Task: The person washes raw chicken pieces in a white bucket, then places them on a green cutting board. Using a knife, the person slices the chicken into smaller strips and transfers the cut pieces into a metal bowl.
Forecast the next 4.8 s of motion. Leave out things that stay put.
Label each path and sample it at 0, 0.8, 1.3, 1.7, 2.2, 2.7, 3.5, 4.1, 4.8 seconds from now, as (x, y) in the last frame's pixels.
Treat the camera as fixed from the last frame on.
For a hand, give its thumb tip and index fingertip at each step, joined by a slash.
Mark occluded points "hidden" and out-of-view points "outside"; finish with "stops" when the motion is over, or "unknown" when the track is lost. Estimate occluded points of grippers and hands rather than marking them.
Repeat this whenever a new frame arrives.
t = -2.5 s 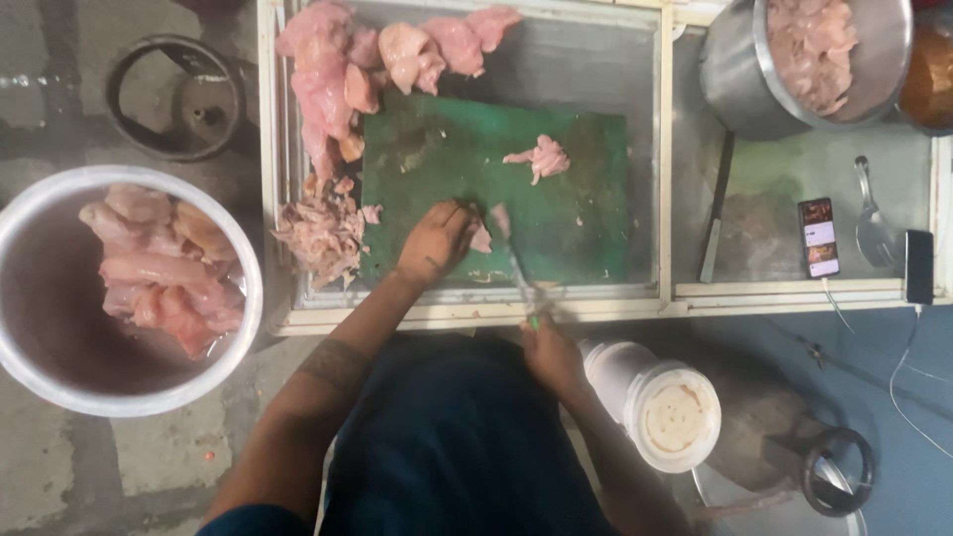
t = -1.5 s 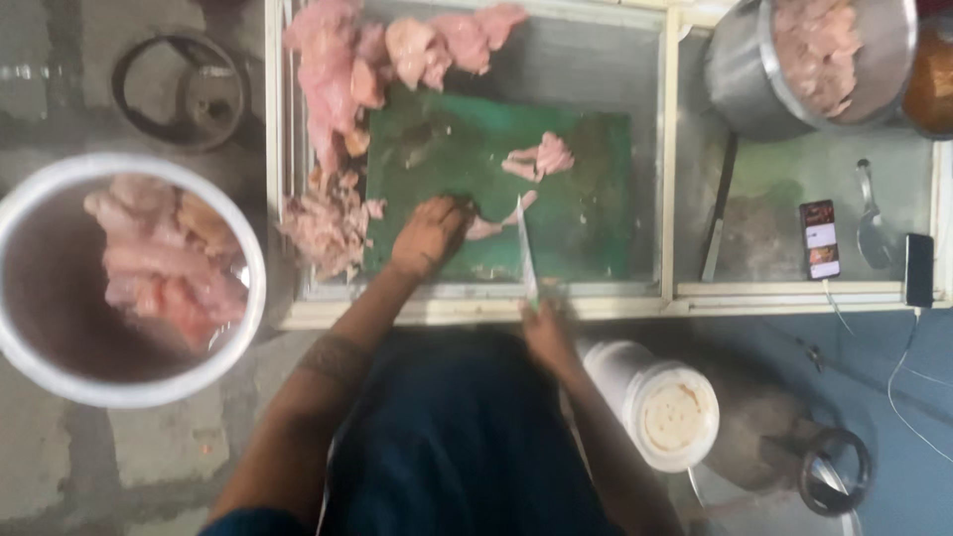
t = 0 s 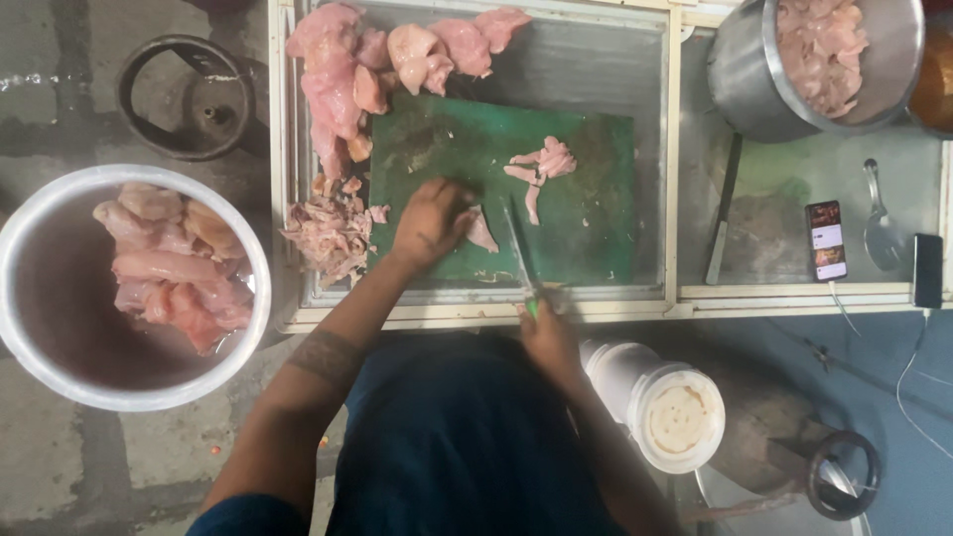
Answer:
green-handled knife: (523, 264) (505, 277) (505, 256) (483, 240) (506, 280) (538, 242) (599, 262) (582, 250) (561, 243)
raw chicken fillet: (433, 70) (433, 70) (433, 70) (433, 70) (433, 70) (433, 70) (433, 70) (424, 53) (494, 196)
left hand: (470, 218)/(466, 195) (467, 228)/(472, 214) (463, 227)/(465, 215) (463, 227)/(466, 214) (464, 225)/(468, 211) (458, 224)/(455, 202) (507, 143)/(495, 119) (433, 75)/(425, 61) (462, 211)/(448, 178)
right hand: (520, 309)/(534, 308) (516, 330)/(528, 322) (507, 299)/(520, 296) (491, 283)/(505, 281) (517, 328)/(532, 317) (530, 298)/(541, 299) (575, 301)/(574, 315) (562, 290)/(562, 310) (552, 286)/(554, 300)

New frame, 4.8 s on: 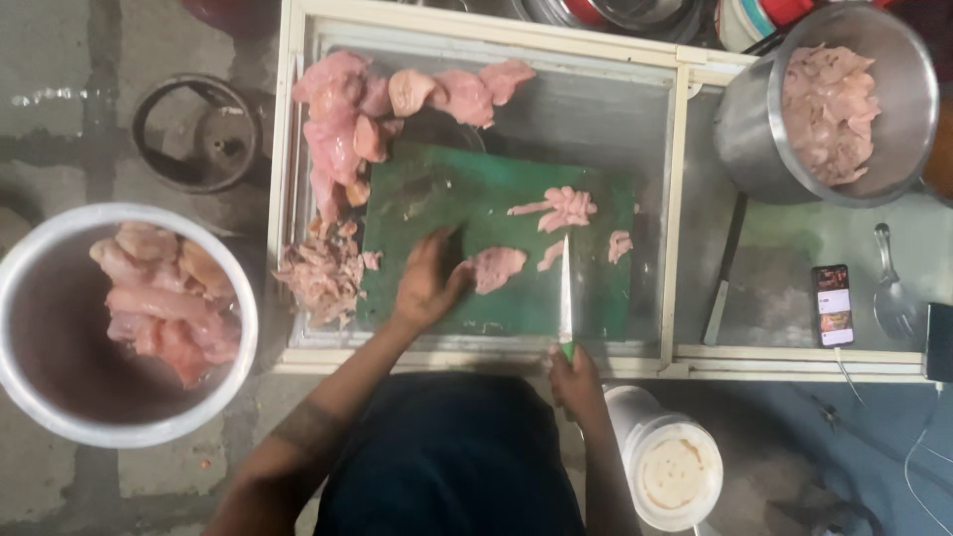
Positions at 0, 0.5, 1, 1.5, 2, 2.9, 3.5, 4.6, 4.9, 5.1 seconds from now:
green-handled knife: (566, 302) (526, 308) (479, 307) (477, 323) (468, 305) (525, 377) (553, 342) (547, 311) (530, 306) (526, 296)
raw chicken fillet: (493, 268) (488, 279) (471, 292) (467, 291) (470, 287) (472, 284) (483, 277) (504, 287) (492, 296) (505, 304)
left hand: (464, 268)/(452, 235) (474, 290)/(462, 277) (454, 310)/(454, 290) (449, 308)/(451, 292) (450, 306)/(450, 291) (418, 320)/(422, 304) (469, 315)/(479, 278) (497, 289)/(497, 274) (464, 297)/(455, 277) (485, 330)/(503, 290)
right hand: (553, 347)/(554, 361) (514, 358)/(516, 366) (473, 335)/(475, 340) (477, 370)/(483, 370) (470, 351)/(481, 348) (531, 424)/(539, 441) (534, 395)/(538, 413) (530, 353)/(525, 361) (526, 337)/(518, 350) (521, 326)/(512, 344)

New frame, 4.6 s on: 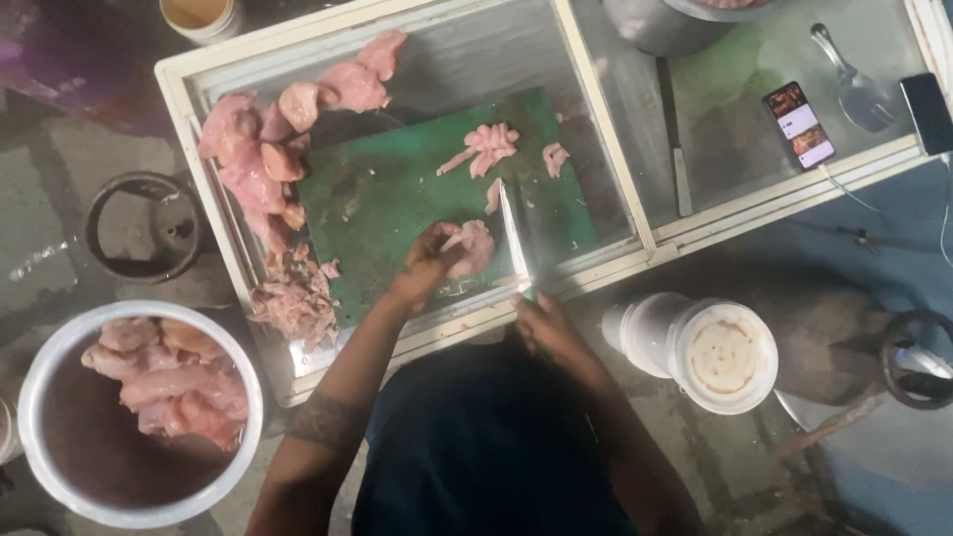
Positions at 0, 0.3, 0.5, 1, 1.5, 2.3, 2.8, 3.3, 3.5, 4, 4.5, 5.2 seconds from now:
green-handled knife: (517, 255) (500, 257) (493, 249) (504, 306) (488, 316) (524, 322) (527, 315) (533, 315) (496, 286) (521, 274) (452, 254) (480, 273)
raw chicken fillet: (469, 249) (463, 261) (470, 262) (475, 270) (479, 269) (419, 215) (414, 262) (388, 268) (423, 273) (445, 253) (436, 256) (432, 261)
thin triangular chicken slice: hidden hidden hidden hidden hidden (473, 261) (473, 261) (473, 261) (474, 252) (565, 211) stops
left hand: (462, 252)/(459, 239) (437, 272)/(422, 257) (462, 293)/(464, 250) (482, 328)/(483, 259) (486, 326)/(485, 254) (428, 217)/(412, 181) (406, 257)/(396, 248) (390, 266)/(376, 246) (423, 271)/(417, 255) (432, 249)/(419, 239) (435, 265)/(430, 249) (423, 265)/(419, 252)
right hand: (514, 299)/(515, 308) (506, 286)/(506, 301) (498, 278)/(498, 298) (512, 336)/(519, 352) (494, 341)/(493, 330) (553, 360)/(565, 375) (554, 352)/(565, 367) (569, 340)/(567, 361) (515, 315)/(514, 322) (534, 325)/(536, 327) (478, 293)/(491, 290) (500, 316)/(513, 313)

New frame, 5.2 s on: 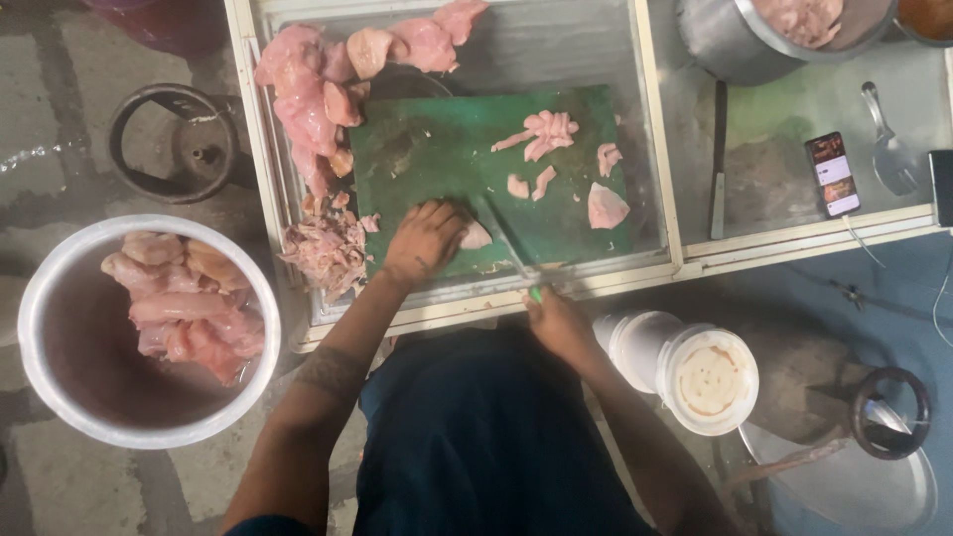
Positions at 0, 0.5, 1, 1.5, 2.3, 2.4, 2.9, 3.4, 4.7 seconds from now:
green-handled knife: (512, 253) (494, 251) (506, 255) (478, 242) (464, 226) (465, 228) (493, 251) (481, 257) (641, 267)
raw chicken fillet: (474, 234) (473, 236) (464, 240) (464, 239) (453, 235) (453, 237) (450, 230) (449, 229) hidden
left hand: (464, 236)/(462, 223) (465, 236)/(463, 218) (453, 235)/(454, 222) (456, 231)/(452, 224) (448, 227)/(449, 215) (449, 226)/(450, 215) (440, 232)/(441, 221) (438, 232)/(440, 215) (539, 205)/(540, 167)
right hand: (527, 299)/(539, 298) (509, 289)/(522, 278) (517, 299)/(529, 298) (492, 283)/(505, 277) (480, 275)/(497, 271) (484, 280)/(499, 274) (504, 299)/(519, 294) (502, 300)/(514, 289) (618, 311)/(613, 319)

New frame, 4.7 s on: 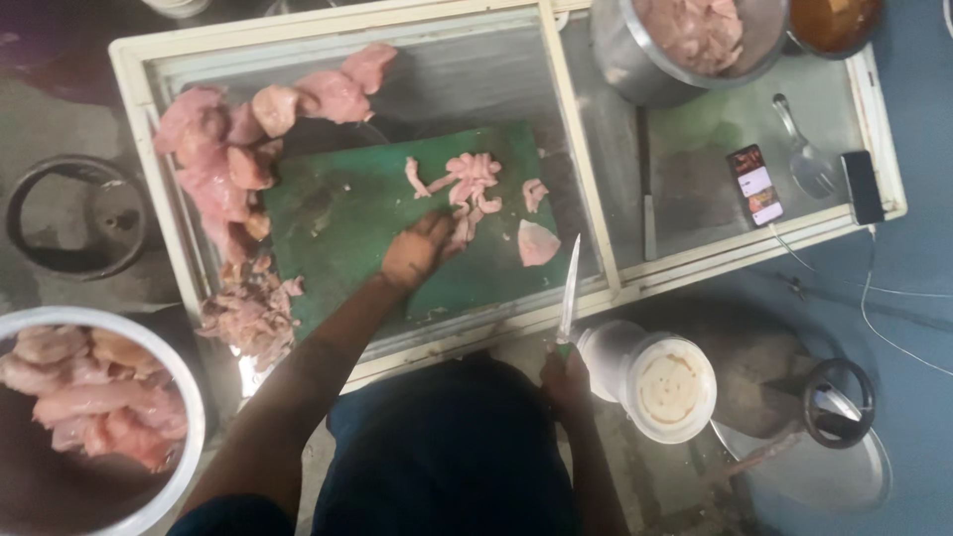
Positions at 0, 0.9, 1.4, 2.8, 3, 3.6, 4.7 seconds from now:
green-handled knife: (569, 301) (586, 286) (471, 297) (456, 291) (432, 304) (447, 275) (439, 299)
thin triangular chicken slice: (536, 243) (476, 278) (382, 296) (391, 283) stops
left hand: (462, 249)/(459, 211) (475, 265)/(482, 266) (392, 291)/(377, 274) (374, 291)/(375, 274) stops
right hand: (550, 347)/(547, 355) (562, 331)/(560, 345) (474, 350)/(478, 358) (461, 349)/(471, 347) (444, 345)/(457, 324) (454, 327)/(465, 319) (457, 349)/(470, 334)

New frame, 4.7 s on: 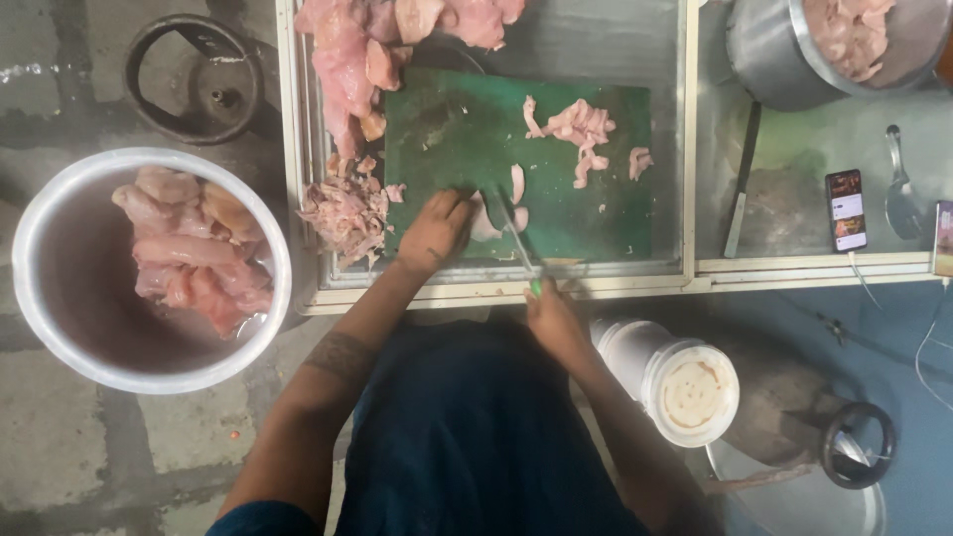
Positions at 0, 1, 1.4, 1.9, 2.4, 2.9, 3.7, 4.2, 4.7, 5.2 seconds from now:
green-handled knife: (520, 246) (508, 244) (475, 217) (511, 237) (581, 233) (556, 262) (586, 264) (597, 232) (543, 250) (588, 251)
thin triangular chicken slice: (481, 220) (472, 220) (468, 223) (466, 222) (515, 168) hidden hidden hidden hidden hidden
oval raw chicken piece: (417, 16) (417, 16) (417, 16) (417, 16) (417, 16) (417, 16) (439, 57) (484, 229) (493, 241) (509, 223)
left hand: (467, 223)/(476, 204) (461, 221)/(464, 205) (460, 220)/(464, 205) (455, 215)/(452, 207) (534, 192)/(532, 176) (552, 138)/(553, 126) (443, 37)/(438, 43) (462, 215)/(450, 190) (491, 229)/(485, 218) (492, 238)/(479, 232)
right hand: (528, 297)/(541, 286) (522, 295)/(535, 283) (493, 271)/(508, 259) (513, 286)/(524, 279) (562, 280)/(564, 281) (556, 308)/(557, 307) (571, 307)/(566, 308) (582, 286)/(580, 292) (543, 300)/(546, 312) (569, 300)/(562, 303)

